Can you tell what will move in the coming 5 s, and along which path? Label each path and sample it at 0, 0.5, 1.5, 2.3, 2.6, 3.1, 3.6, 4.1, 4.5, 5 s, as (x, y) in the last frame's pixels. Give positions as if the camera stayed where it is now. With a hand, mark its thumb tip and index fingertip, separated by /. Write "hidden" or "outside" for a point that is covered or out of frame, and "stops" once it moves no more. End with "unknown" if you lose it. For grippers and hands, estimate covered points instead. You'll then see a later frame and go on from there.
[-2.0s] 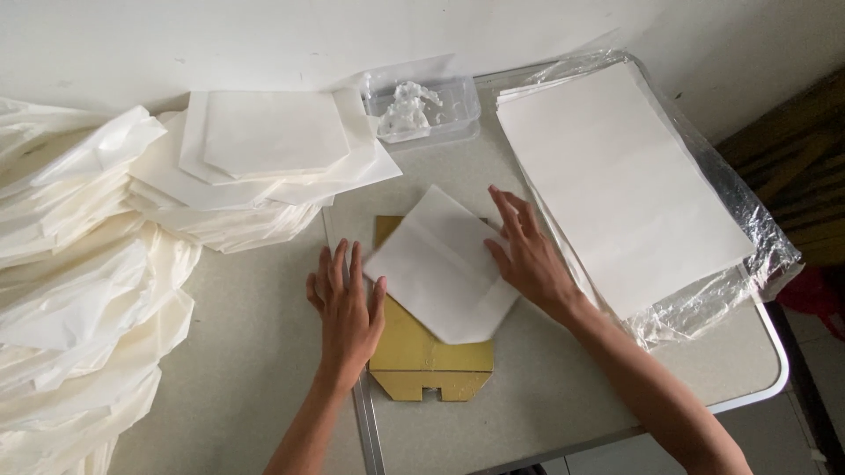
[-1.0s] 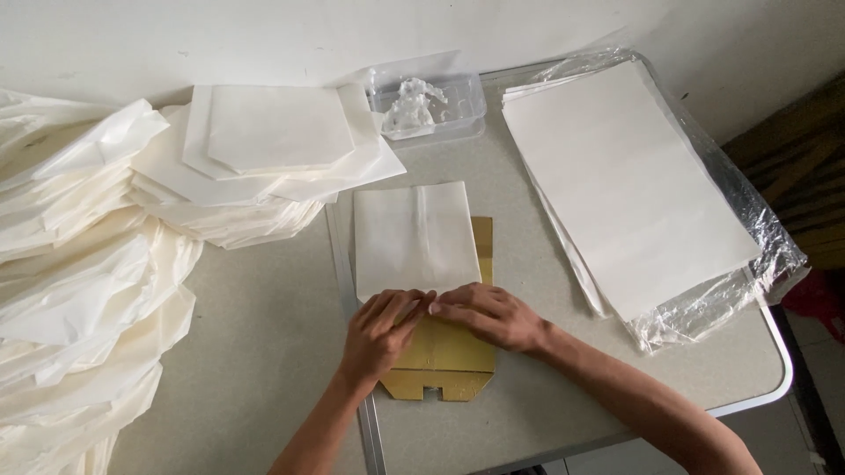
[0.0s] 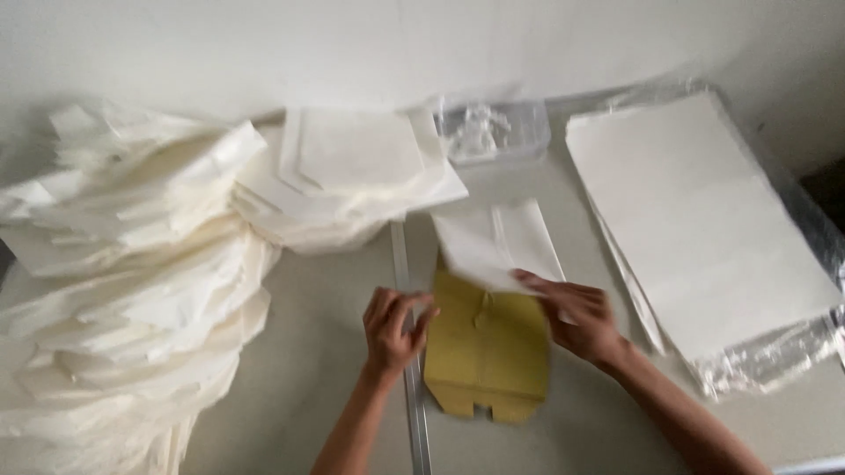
folded white paper bag: (499, 247) (528, 189) (332, 158) (342, 149) stops
yellow-brown cardboard template: (490, 330) (490, 330) (490, 330) (482, 329) (484, 327) (489, 328) (483, 323) (445, 301) (489, 305) (500, 292)
white paper sheet: (697, 218) (697, 218) (697, 218) (697, 218) (697, 218) (697, 218) (649, 249) (557, 297) (507, 316) (497, 319)
left hand: (434, 304)/(433, 299) (456, 305)/(438, 331) (453, 311)/(442, 321) (454, 307)/(442, 324) (459, 304)/(445, 319) (493, 316)/(419, 267) (459, 315)/(447, 296) (414, 275)/(392, 278) (467, 275)/(452, 276) (440, 286)/(422, 267)
right hand: (541, 298)/(525, 281) (583, 235)/(629, 198) (348, 201)/(313, 192) (449, 170)/(465, 140) (514, 204)/(542, 159) (612, 229)/(621, 188) (580, 269)/(573, 213) (540, 319)/(524, 283) (567, 252)/(578, 208) (548, 272)/(575, 218)

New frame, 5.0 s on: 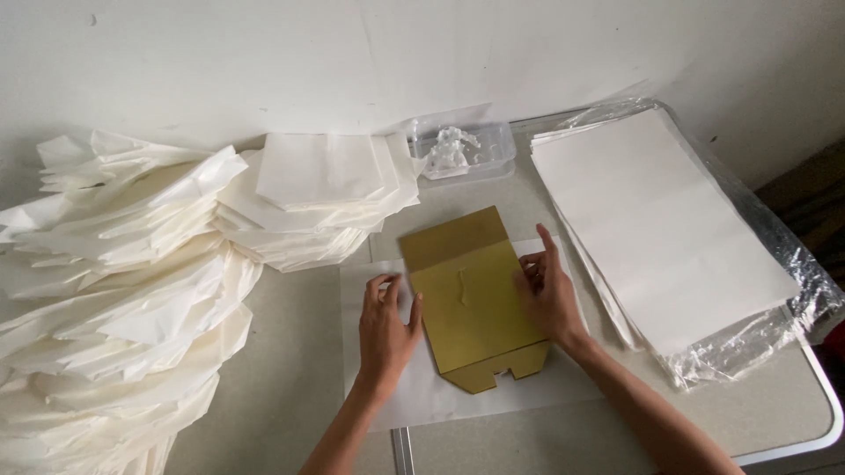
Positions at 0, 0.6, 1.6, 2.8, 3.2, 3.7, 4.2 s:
yellow-brown cardboard template: (474, 298) (474, 291) (457, 289) stops
white paper sheet: (473, 332) (473, 332) (473, 332) (476, 322) (466, 321) (448, 328) (450, 328)
left hand: (418, 296)/(400, 280) (430, 303)/(409, 273) (411, 299)/(396, 270) (390, 302)/(396, 272) (396, 300)/(397, 270) stops
right hand: (521, 279)/(542, 226) (512, 273)/(524, 224) (508, 284)/(511, 236) (544, 263)/(556, 223) (517, 275)/(539, 202) (474, 288)/(471, 245) (482, 294)/(460, 256)

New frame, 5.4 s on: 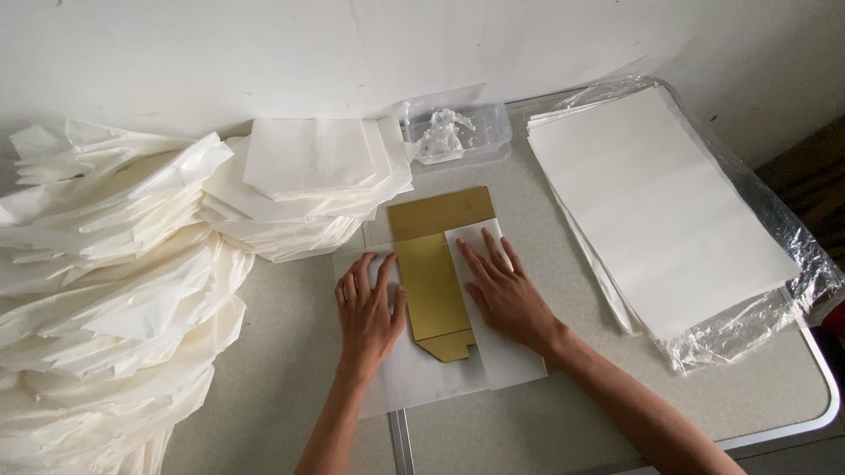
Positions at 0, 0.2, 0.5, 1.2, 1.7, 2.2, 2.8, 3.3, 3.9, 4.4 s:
left hand: (398, 288)/(395, 258) (400, 289)/(396, 258) (398, 288)/(395, 257) (459, 238)/(484, 221) (480, 246)/(484, 231) (475, 245)/(488, 226) (468, 280)/(461, 240) (468, 314)/(448, 262) (465, 315)/(460, 265) (464, 315)/(459, 266)
right hand: (469, 283)/(455, 241) (471, 282)/(456, 241) (469, 282)/(456, 241) (470, 280)/(488, 219) (504, 297)/(516, 216) (530, 361)/(525, 274) (486, 284)/(483, 213) (466, 217)/(463, 188) (430, 169)/(430, 155) (432, 168)/(431, 155)

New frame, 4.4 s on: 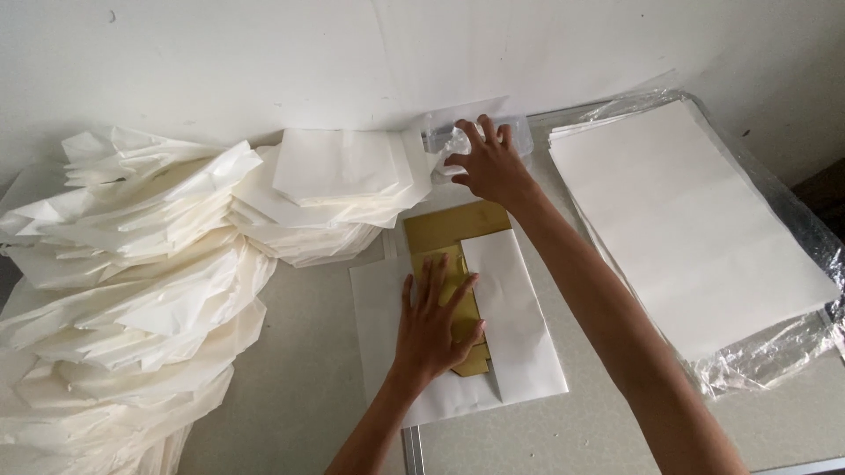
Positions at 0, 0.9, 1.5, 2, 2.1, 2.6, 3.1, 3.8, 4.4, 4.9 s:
left hand: (482, 325)/(478, 274) (485, 323)/(481, 277) (486, 324)/(482, 277) (486, 324)/(482, 278) (486, 325)/(482, 278) (487, 325)/(483, 278) (487, 325)/(482, 278) (486, 324)/(480, 278) (487, 325)/(461, 270) (488, 327)/(463, 271)
right hand: (454, 178)/(453, 164) (490, 263)/(470, 254) (499, 263)/(463, 241) (499, 262)/(465, 246) (499, 262)/(464, 242) (494, 263)/(466, 249) (499, 262)/(471, 253) (501, 269)/(464, 235) (499, 264)/(472, 266) (499, 265)/(474, 268)

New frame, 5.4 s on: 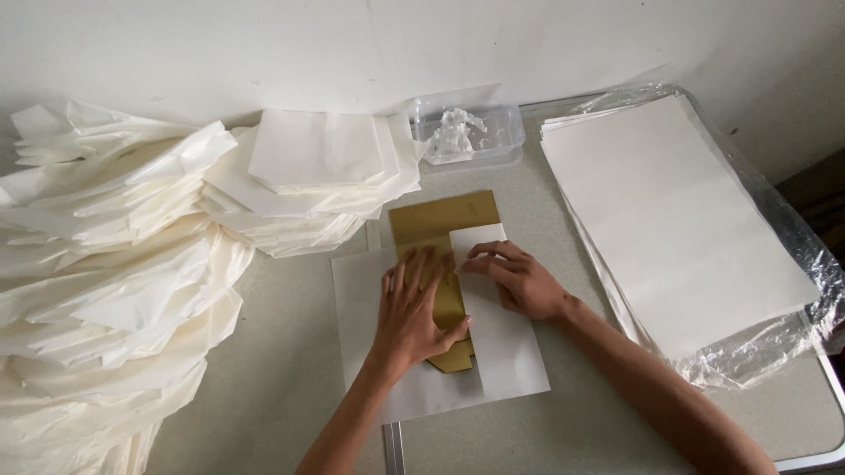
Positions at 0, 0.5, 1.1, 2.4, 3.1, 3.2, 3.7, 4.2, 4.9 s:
left hand: (468, 325)/(449, 258) (464, 300)/(457, 258) (474, 307)/(456, 257) (475, 307)/(456, 254) (477, 308)/(452, 265) (476, 310)/(457, 256) (475, 314)/(457, 256) (435, 301)/(459, 256) (434, 299)/(458, 257)
right hand: (492, 264)/(464, 271) (491, 260)/(467, 264) (490, 258)/(469, 261) (482, 255)/(472, 244) (497, 278)/(463, 271) (495, 283)/(460, 277) (497, 281)/(465, 283) (493, 282)/(460, 292) (496, 284)/(461, 291)

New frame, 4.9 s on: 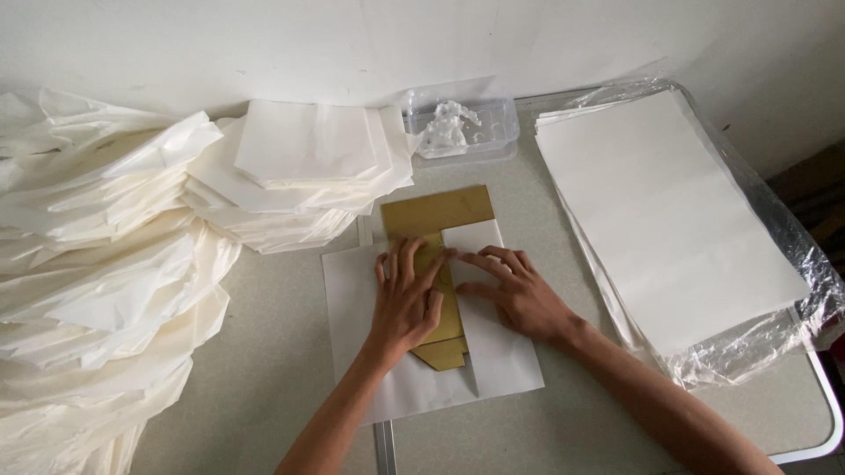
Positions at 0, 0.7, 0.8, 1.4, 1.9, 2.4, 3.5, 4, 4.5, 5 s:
left hand: (428, 296)/(452, 253) (427, 290)/(452, 252) (428, 288)/(451, 250) (427, 287)/(449, 249) (428, 282)/(449, 247) stops
right hand: (491, 281)/(455, 288) (500, 302)/(469, 318) (502, 305)/(463, 320) (481, 302)/(459, 316) (488, 313)/(456, 324) (454, 197)/(445, 154) (450, 149)/(438, 129) (483, 295)/(462, 299) (491, 303)/(467, 311) (493, 310)/(464, 315)

